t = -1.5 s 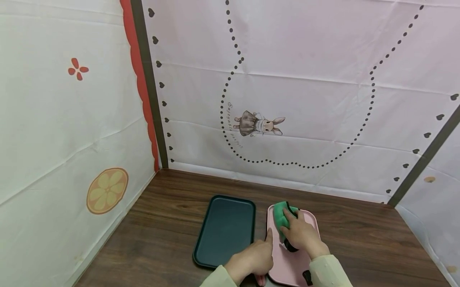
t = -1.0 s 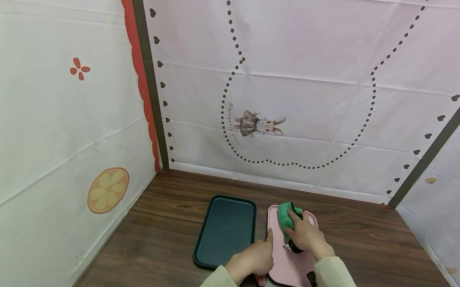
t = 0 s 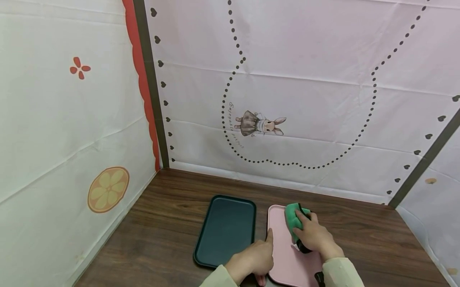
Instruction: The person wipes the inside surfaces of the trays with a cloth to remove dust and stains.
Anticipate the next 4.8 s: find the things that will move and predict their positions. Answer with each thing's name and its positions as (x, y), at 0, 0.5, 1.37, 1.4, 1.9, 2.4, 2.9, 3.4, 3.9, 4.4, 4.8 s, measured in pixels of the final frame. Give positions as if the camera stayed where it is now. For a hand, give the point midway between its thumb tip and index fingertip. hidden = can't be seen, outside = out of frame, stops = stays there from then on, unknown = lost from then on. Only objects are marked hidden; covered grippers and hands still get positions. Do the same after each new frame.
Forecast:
green cloth with black trim: (298, 222) (299, 222) (301, 227) (301, 227) (302, 233) (303, 238) (303, 241) (304, 243) stops
right hand: (285, 217) (286, 219) (287, 224) (287, 225) (287, 230) (287, 235) (287, 241) stops

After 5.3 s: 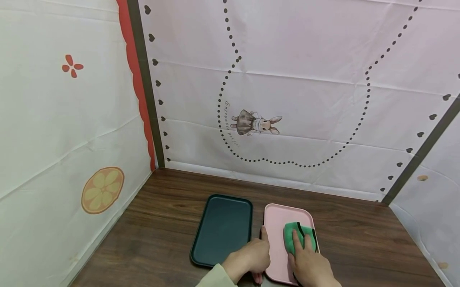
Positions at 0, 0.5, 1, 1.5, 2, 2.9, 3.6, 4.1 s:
green cloth with black trim: (300, 242) (297, 242) (291, 241) (287, 241) (284, 239) (281, 238) stops
right hand: (281, 241) (277, 240) (272, 240) (269, 238) (265, 238) (259, 238) stops

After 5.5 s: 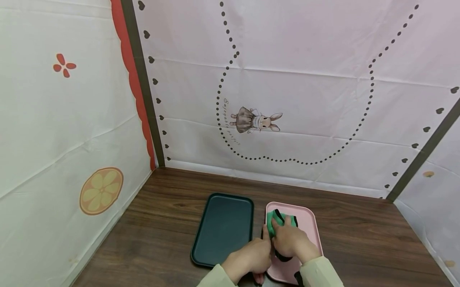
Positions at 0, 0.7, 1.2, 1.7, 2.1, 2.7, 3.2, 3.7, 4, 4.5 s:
green cloth with black trim: (282, 228) (282, 223) (281, 219) (281, 217) (282, 215) (282, 215) (282, 216) (283, 216) (285, 216) (289, 216)
right hand: (262, 227) (263, 222) (263, 219) (263, 216) (263, 214) (263, 214) (263, 214) (266, 214) (267, 214) (271, 215)

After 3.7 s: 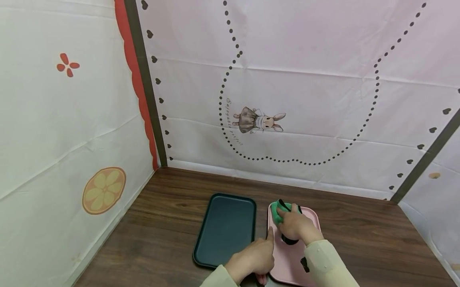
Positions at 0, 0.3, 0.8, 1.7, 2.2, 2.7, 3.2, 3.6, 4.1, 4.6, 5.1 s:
green cloth with black trim: (286, 217) (288, 217) (292, 217) (299, 219) (299, 221) (301, 225) (302, 230) (303, 233) (304, 237) (304, 240) (305, 244)
right hand: (268, 215) (270, 215) (274, 215) (282, 216) (282, 220) (283, 224) (284, 229) (284, 233) (284, 238) (285, 241) (285, 247)

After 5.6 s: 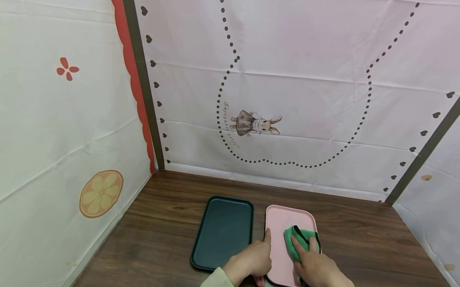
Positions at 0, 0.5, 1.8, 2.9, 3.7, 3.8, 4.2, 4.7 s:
green cloth with black trim: (302, 246) (301, 246) (288, 244) (284, 242) (284, 242) (284, 242) (284, 240) (284, 238)
right hand: (282, 249) (281, 248) (267, 245) (261, 244) (262, 244) (262, 243) (263, 241) (263, 239)

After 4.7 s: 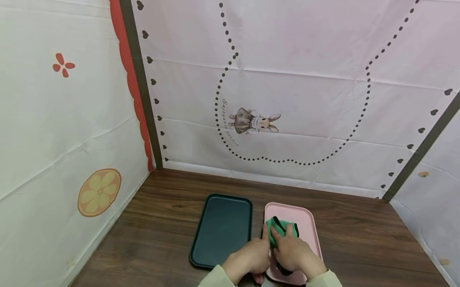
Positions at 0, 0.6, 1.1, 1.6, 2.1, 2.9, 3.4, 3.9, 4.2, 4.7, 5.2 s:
green cloth with black trim: (282, 236) (282, 231) (282, 227) (281, 225) (281, 222) (280, 219) (280, 218) (281, 219) (282, 218) (285, 215) (288, 213)
right hand: (262, 236) (262, 231) (262, 228) (262, 224) (263, 221) (261, 218) (261, 216) (265, 216) (266, 215) (268, 212) (273, 210)

